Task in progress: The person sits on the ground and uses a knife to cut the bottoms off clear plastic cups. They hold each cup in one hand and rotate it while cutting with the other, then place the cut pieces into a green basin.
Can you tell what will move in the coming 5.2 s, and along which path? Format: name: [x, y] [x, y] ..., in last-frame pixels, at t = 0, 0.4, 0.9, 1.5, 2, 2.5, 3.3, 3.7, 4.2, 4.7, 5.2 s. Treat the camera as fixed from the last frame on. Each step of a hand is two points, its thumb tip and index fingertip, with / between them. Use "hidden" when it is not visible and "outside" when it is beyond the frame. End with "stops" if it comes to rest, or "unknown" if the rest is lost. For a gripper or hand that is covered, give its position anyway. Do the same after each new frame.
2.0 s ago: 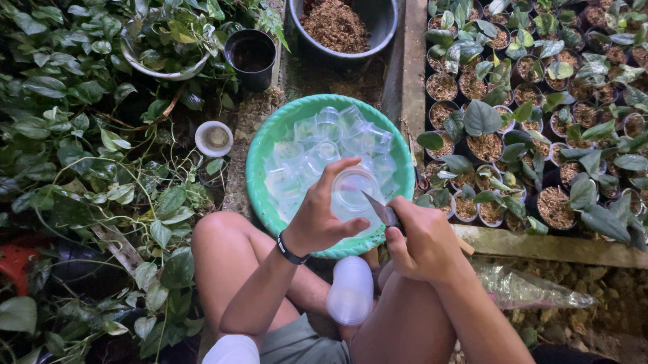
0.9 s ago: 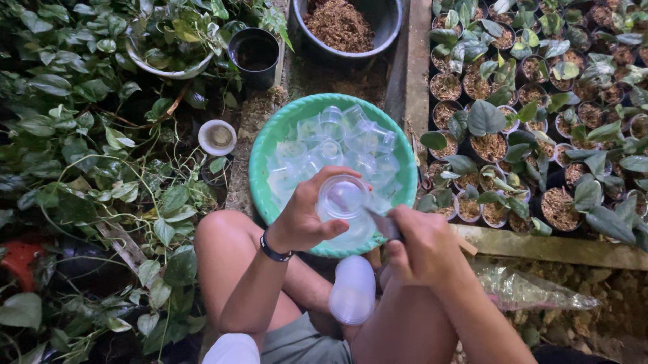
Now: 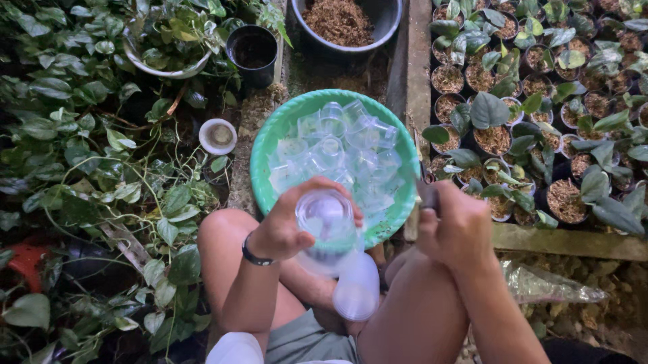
knife with dark handle: [427, 196] [423, 205] [418, 206] [444, 197] [453, 203] [443, 209] [410, 224] [392, 230] [412, 223] [391, 244] [394, 233]
clear plastic cup: [327, 224] [327, 203] [339, 157] [342, 159] [342, 159] hidden hidden hidden hidden hidden hidden
clear plastic cup: hidden hidden hidden hidden [349, 313] [397, 230] [368, 212] [368, 215] [353, 223] [368, 227] [364, 234]
left hand: [311, 241]/[347, 193] [322, 224]/[345, 175] [352, 173]/[323, 124] [351, 300]/[355, 284] [339, 292]/[339, 284] [365, 239]/[356, 241] [387, 239]/[364, 178] [383, 235]/[362, 180] [364, 248]/[342, 181] [385, 251]/[359, 187] [377, 259]/[355, 193]
right hand: [422, 205]/[427, 199] [417, 219]/[423, 197] [416, 221]/[418, 201] [445, 211]/[439, 196] [452, 221]/[445, 207] [407, 224]/[419, 194] [418, 241]/[414, 218] [402, 249]/[409, 232] [420, 241]/[422, 225] [401, 262]/[411, 246] [404, 250]/[416, 237]

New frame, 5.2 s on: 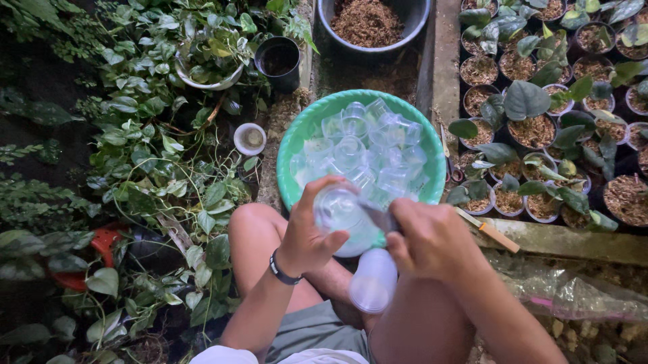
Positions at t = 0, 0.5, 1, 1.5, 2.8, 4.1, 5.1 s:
knife with dark handle: [379, 217] [375, 230] [375, 230] [375, 229] [364, 234] [384, 219] [366, 228]
left hand: [350, 237]/[338, 177] [361, 236]/[340, 175] [364, 235]/[339, 175] [351, 234]/[336, 177] [336, 242]/[334, 185] [344, 226]/[333, 175] [360, 227]/[340, 174]
right hand: [387, 233]/[402, 221] [381, 247]/[394, 230] [382, 247]/[396, 231] [379, 243]/[401, 228] [369, 249]/[387, 233] [393, 237]/[375, 193] [376, 247]/[383, 229]

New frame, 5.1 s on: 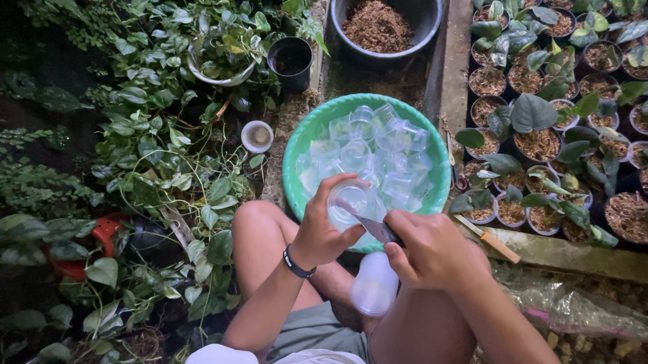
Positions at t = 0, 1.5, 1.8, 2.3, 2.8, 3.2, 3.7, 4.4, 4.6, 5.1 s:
knife with dark handle: [377, 230] [391, 222] [375, 235] [377, 231] [388, 218] [399, 220] [390, 220] [391, 220] [385, 226] [380, 226]
clear plastic cup: [352, 208] [334, 221] [340, 217] [347, 217] [341, 227] [344, 225] [346, 209] [356, 206] [350, 209] [351, 213]
left hand: [371, 228]/[353, 174] [341, 241]/[337, 186] [351, 243]/[342, 182] [362, 238]/[347, 181] [342, 240]/[344, 191] [350, 253]/[341, 183] [356, 231]/[338, 175] [349, 228]/[348, 170] [364, 234]/[348, 175] [370, 232]/[353, 178]
right hand: [386, 248]/[393, 231] [398, 240]/[407, 223] [381, 251]/[394, 235] [385, 248]/[397, 234] [399, 232]/[411, 225] [402, 238]/[398, 214] [398, 238]/[394, 213] [401, 236]/[385, 195] [398, 246]/[381, 205] [392, 246]/[390, 223]

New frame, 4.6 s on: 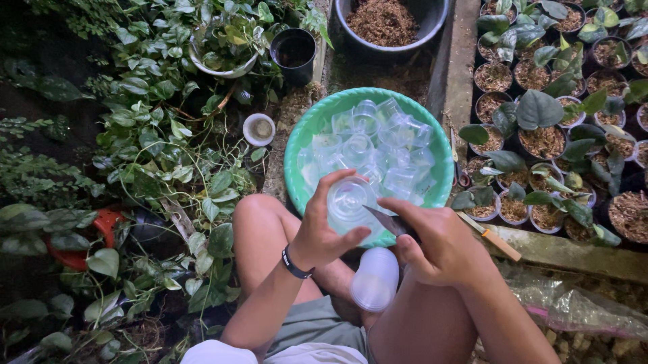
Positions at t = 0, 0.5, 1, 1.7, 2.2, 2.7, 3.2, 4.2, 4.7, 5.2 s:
knife with dark handle: [388, 221] [383, 221] [382, 223] [382, 230] [382, 231] [383, 234] [383, 236] [378, 235] [413, 213] [424, 204]
clear plastic cup: [352, 204] [354, 208] [351, 213] [351, 213] [354, 215] [354, 217] [357, 219] [349, 222] [340, 228] [336, 175]
left hand: [367, 229]/[351, 170] [373, 227]/[357, 173] [362, 231]/[352, 180] [367, 233]/[355, 179] [367, 234]/[358, 183] [370, 240]/[360, 183] [371, 241]/[363, 188] [361, 249]/[356, 190] [336, 254]/[350, 197] [351, 174]/[341, 152]
right hand: [401, 241]/[384, 201] [394, 241]/[393, 219] [393, 239]/[402, 225] [392, 248]/[402, 233] [392, 250]/[403, 234] [394, 253]/[400, 236] [393, 251]/[409, 236] [388, 252]/[404, 235] [416, 226]/[427, 211] [427, 221]/[427, 206]

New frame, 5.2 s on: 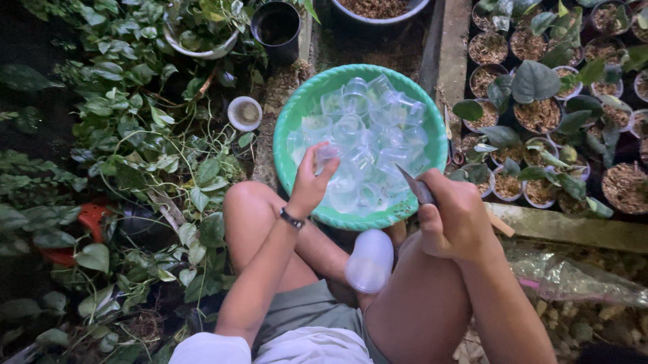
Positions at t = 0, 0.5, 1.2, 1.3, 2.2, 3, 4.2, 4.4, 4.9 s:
knife with dark handle: [417, 188] [424, 189] [421, 190] [419, 190] [440, 179] [379, 207] [376, 204] [374, 206] [402, 182]
clear plastic cup: hidden hidden hidden hidden [391, 189] [354, 185] [352, 188] [350, 190] [320, 199]
left hand: [341, 157]/[330, 135] [347, 152]/[346, 144] [354, 263]/[353, 258] [352, 264]/[351, 260] [361, 229]/[357, 181] [356, 206]/[351, 148] [359, 200]/[352, 155] [359, 200]/[351, 160] [316, 203]/[319, 159]
right hand: [420, 206]/[420, 190] [425, 207]/[424, 192] [421, 206]/[420, 189] [420, 206]/[418, 188] [397, 199]/[411, 168] [388, 225]/[391, 205] [384, 222]/[398, 206] [382, 223]/[396, 207] [403, 198]/[419, 195]

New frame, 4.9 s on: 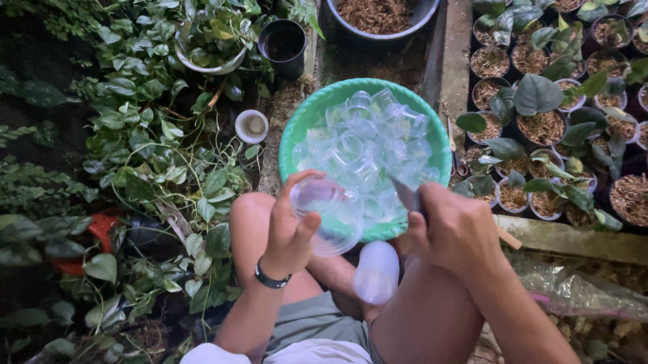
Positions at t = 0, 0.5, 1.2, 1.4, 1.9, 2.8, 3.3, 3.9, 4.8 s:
knife with dark handle: [407, 195] [371, 228] [377, 226] [377, 226] [400, 194] [373, 228] [373, 233] [372, 230] [370, 235]
clear plastic cup: [326, 212] [340, 211] [340, 212] [339, 212] [329, 220] [340, 215] [327, 215] [333, 215] [337, 218]
left hand: [322, 216]/[325, 173] [349, 228]/[338, 173] [344, 223]/[337, 177] [340, 220]/[337, 176] [329, 228]/[327, 178] [341, 229]/[339, 178] [325, 233]/[330, 176] [336, 235]/[337, 179] [345, 242]/[340, 178]
right hand: [408, 211]/[424, 209] [376, 243]/[388, 226] [384, 240]/[400, 226] [384, 239]/[400, 225] [406, 211]/[418, 207] [379, 242]/[397, 228] [380, 249]/[392, 228] [379, 247]/[391, 230] [377, 253]/[389, 232]

